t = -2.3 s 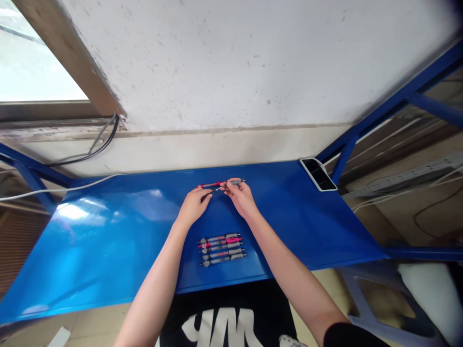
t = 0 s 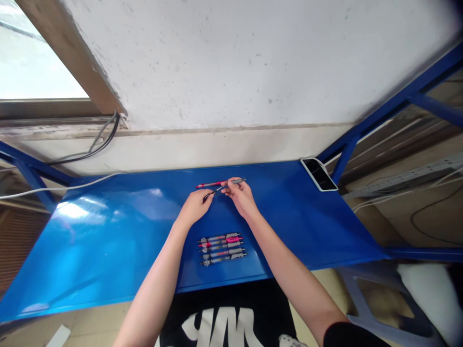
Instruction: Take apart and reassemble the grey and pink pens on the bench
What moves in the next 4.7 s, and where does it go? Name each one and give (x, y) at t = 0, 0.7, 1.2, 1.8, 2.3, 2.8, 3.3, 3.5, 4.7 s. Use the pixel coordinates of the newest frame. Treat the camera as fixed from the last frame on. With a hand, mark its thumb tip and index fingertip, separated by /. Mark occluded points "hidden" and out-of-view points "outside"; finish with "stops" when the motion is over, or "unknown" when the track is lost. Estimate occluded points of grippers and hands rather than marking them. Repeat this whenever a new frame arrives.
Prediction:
right hand: (228, 182)/(230, 182) (224, 184)/(226, 183) (224, 184)/(224, 186) (227, 182)/(226, 185) (229, 181)/(227, 183) (229, 181)/(230, 182) (231, 180)/(231, 183) (229, 182)/(230, 181) (219, 190)/(220, 187)

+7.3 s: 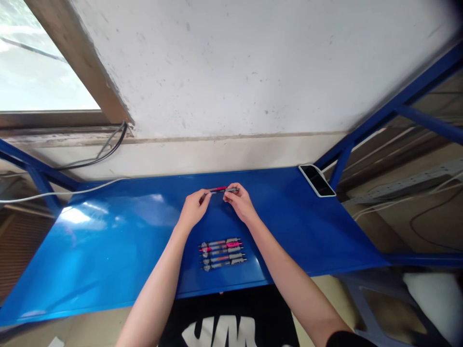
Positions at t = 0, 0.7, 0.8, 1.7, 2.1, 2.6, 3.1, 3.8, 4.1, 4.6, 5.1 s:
left hand: (210, 195)/(212, 196) (208, 193)/(210, 194) (207, 193)/(210, 194) (208, 194)/(210, 193) (208, 193)/(210, 195) (209, 194)/(208, 190) (204, 190)/(207, 187) (206, 193)/(208, 189) (208, 195)/(211, 193) (211, 198)/(214, 197) (210, 198)/(213, 196)
right hand: (224, 192)/(229, 190) (224, 192)/(225, 189) (224, 192)/(224, 188) (231, 184)/(228, 196) (226, 191)/(227, 187) (231, 185)/(231, 194) (228, 189)/(228, 189) (226, 190)/(227, 189) (223, 193)/(224, 192) (220, 197)/(219, 195) (222, 195)/(223, 198)

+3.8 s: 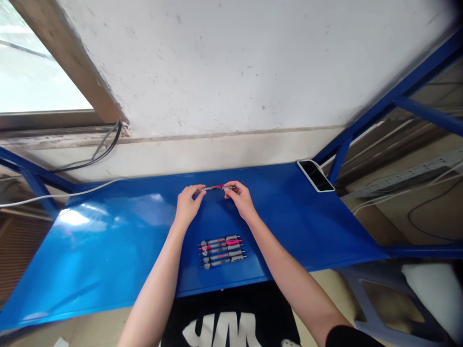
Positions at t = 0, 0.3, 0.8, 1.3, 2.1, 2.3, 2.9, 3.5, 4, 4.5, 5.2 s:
grey pen: (216, 189) (216, 190) (214, 193) (214, 194) (214, 195) (212, 192) (205, 195) stops
left hand: (204, 191)/(206, 188) (206, 193)/(209, 191) (209, 196)/(212, 195) (208, 197)/(211, 194) (209, 197)/(211, 196) (204, 191)/(203, 189) (180, 186)/(190, 195) stops
right hand: (224, 188)/(225, 187) (221, 191)/(221, 190) (218, 196)/(217, 193) (220, 193)/(221, 196) (221, 193)/(222, 199) (223, 190)/(223, 198) (214, 198)/(216, 199) (214, 198)/(215, 198) stops

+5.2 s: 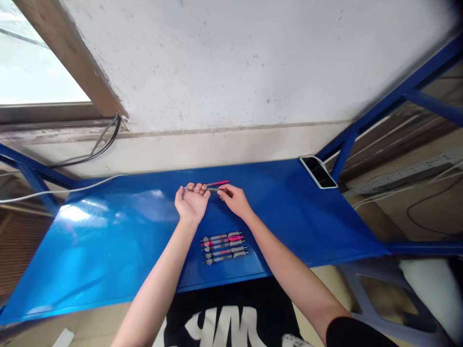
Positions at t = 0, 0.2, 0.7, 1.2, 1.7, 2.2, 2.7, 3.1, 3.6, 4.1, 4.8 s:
grey pen: (207, 190) (206, 189) (207, 189) (206, 189) (207, 189) (206, 189) (217, 182) (213, 184) stops
left hand: (184, 185)/(190, 190) (185, 185)/(188, 191) (184, 184)/(188, 190) (185, 184)/(188, 190) (183, 183)/(189, 189) (184, 185)/(189, 191) (196, 180)/(195, 182) (198, 187)/(197, 184) (203, 191)/(199, 190) (198, 190)/(199, 190) (197, 192)/(199, 191)
right hand: (218, 192)/(217, 191) (218, 192)/(217, 191) (218, 192)/(217, 191) (218, 191)/(217, 191) (218, 192)/(217, 189) (219, 191)/(218, 190) (231, 183)/(229, 182) (227, 186)/(225, 185) (227, 186)/(225, 185) (227, 187)/(225, 186) (229, 185)/(229, 186)

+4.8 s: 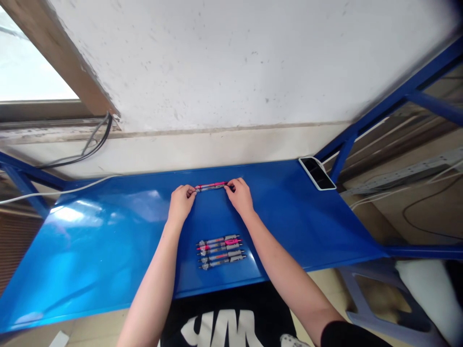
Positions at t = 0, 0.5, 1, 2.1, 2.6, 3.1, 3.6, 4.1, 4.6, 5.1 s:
grey pen: (218, 239) (218, 239) (218, 239) (214, 237) (216, 224) (217, 198) (215, 190) stops
left hand: (194, 193)/(196, 193) (194, 193)/(195, 189) (194, 192)/(196, 188) (193, 191)/(196, 187) (194, 191)/(196, 187) (204, 190)/(206, 188) (201, 186)/(202, 190) (208, 193)/(207, 195) (209, 195)/(210, 196) (205, 192)/(205, 204)
right hand: (226, 186)/(226, 188) (227, 187)/(225, 184) (227, 186)/(225, 181) (208, 240)/(199, 226) (216, 225)/(215, 224) (213, 198)/(209, 195) (221, 185)/(225, 196) (223, 182)/(225, 195) (223, 184)/(225, 195) (220, 191)/(221, 193)

